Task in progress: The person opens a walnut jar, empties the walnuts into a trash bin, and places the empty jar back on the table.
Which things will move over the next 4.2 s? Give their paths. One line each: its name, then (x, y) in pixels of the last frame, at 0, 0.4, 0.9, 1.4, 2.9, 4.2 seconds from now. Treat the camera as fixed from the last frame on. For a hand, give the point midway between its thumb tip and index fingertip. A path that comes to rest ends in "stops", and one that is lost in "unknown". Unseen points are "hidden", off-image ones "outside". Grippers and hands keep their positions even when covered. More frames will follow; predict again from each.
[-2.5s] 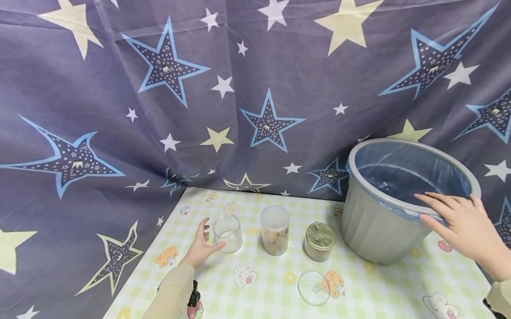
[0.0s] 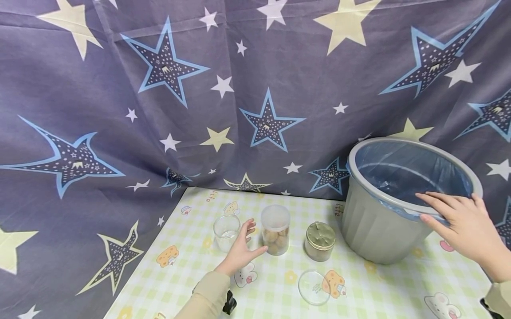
left hand: (254, 230) (254, 228) (262, 229) stops

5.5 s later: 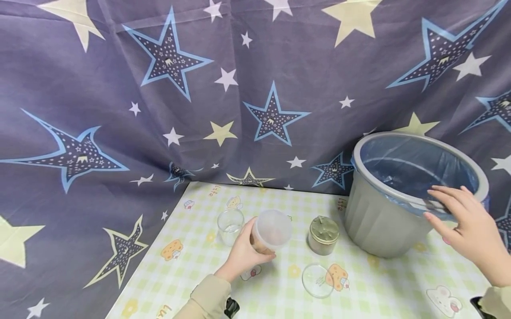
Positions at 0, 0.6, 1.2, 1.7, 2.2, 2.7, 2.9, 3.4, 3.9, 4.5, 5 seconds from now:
tall clear plastic jar: (270, 235) (281, 236) (284, 240) (288, 244) (285, 248) (283, 251) (283, 251) (279, 255) (281, 252) stops
frosted round plastic lid: (274, 228) (286, 230) (291, 236) (299, 241) (302, 248) (302, 252) (301, 253) (295, 255) (298, 251) (299, 253) (302, 254)
bunch of walnuts: (265, 241) (275, 241) (276, 245) (279, 249) (280, 251) (278, 253) (277, 253) (272, 256) (275, 254) stops
left hand: (263, 234) (272, 236) (275, 240) (278, 242) (279, 246) (275, 248) (274, 249) (272, 252) (273, 249) stops
right hand: (416, 201) (349, 229) (312, 235) (296, 237) (286, 245) (285, 251) (286, 253) (282, 261) (281, 243) (286, 255) (286, 239)

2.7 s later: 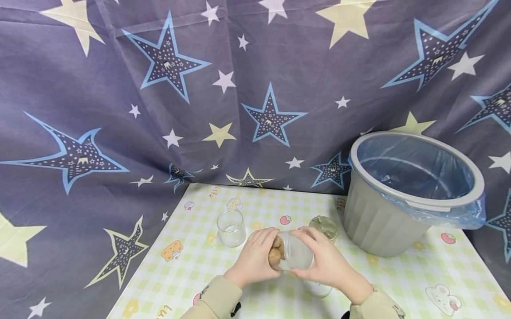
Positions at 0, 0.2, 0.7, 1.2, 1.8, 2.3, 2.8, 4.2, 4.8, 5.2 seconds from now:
right hand: (284, 250) (284, 252) (280, 260) (280, 242) (284, 254) (284, 238) (282, 243) (280, 237) (282, 248) (283, 250)

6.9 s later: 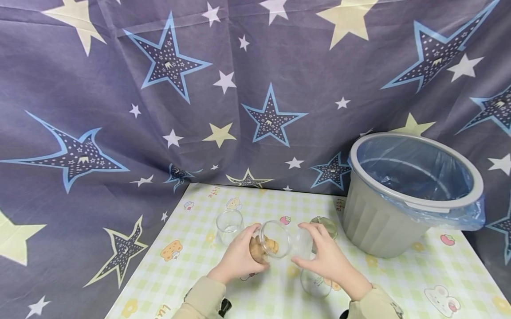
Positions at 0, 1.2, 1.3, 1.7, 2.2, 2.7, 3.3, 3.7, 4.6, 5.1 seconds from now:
tall clear plastic jar: (267, 244) (246, 235) (246, 235) (247, 235) (248, 236) (248, 238) (249, 238) (250, 238) stops
frosted round plastic lid: (299, 245) (284, 274) (280, 276) (275, 277) (278, 278) stops
bunch of walnuts: (263, 247) (245, 238) (244, 238) (246, 239) (247, 240) (247, 241) (248, 241) (249, 242) stops
left hand: (259, 242) (237, 235) (237, 235) (238, 236) (239, 237) (239, 237) (240, 238) (241, 239) stops
right hand: (289, 240) (272, 267) (270, 268) (265, 269) (269, 273) (270, 276) (270, 278) (271, 272) (298, 244) (333, 220)

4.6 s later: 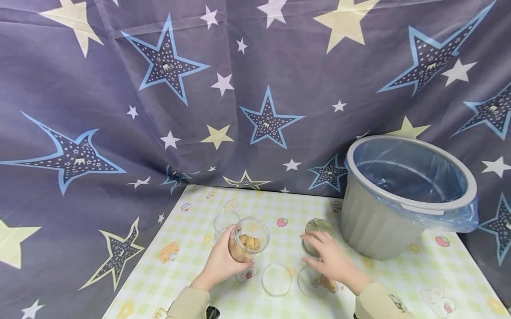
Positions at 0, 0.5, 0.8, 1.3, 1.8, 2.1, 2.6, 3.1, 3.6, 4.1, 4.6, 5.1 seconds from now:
tall clear plastic jar: (248, 241) (250, 243) (249, 242) (248, 242) (249, 243) (250, 241) (252, 233) (267, 217) (287, 196) (314, 176) (334, 164) (340, 159)
bunch of walnuts: (247, 245) (249, 246) (248, 246) (248, 246) (249, 246) (249, 245) (250, 237) (261, 222) (279, 203) (306, 182) (333, 169) (342, 165)
left hand: (240, 241) (241, 243) (241, 243) (240, 243) (241, 244) (241, 242) (243, 234) (257, 217) (275, 199) (300, 177) (326, 164) (337, 158)
right hand: (295, 246) (330, 222) (363, 207) (395, 205) (403, 198) stops

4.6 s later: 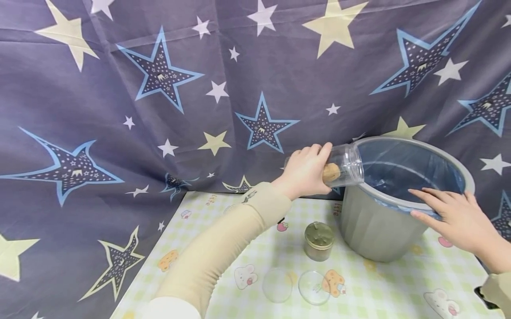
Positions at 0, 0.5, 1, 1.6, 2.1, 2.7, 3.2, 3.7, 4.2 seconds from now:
tall clear plastic jar: (329, 167) (335, 161) (341, 159) (340, 158) (345, 154) (348, 152) (349, 151) stops
bunch of walnuts: (329, 172) (338, 168) (359, 169) (355, 167) (359, 165) (361, 165) (361, 164) (371, 170) hidden
left hand: (321, 167) (332, 161) (337, 153) (337, 152) (344, 147) (349, 144) stops

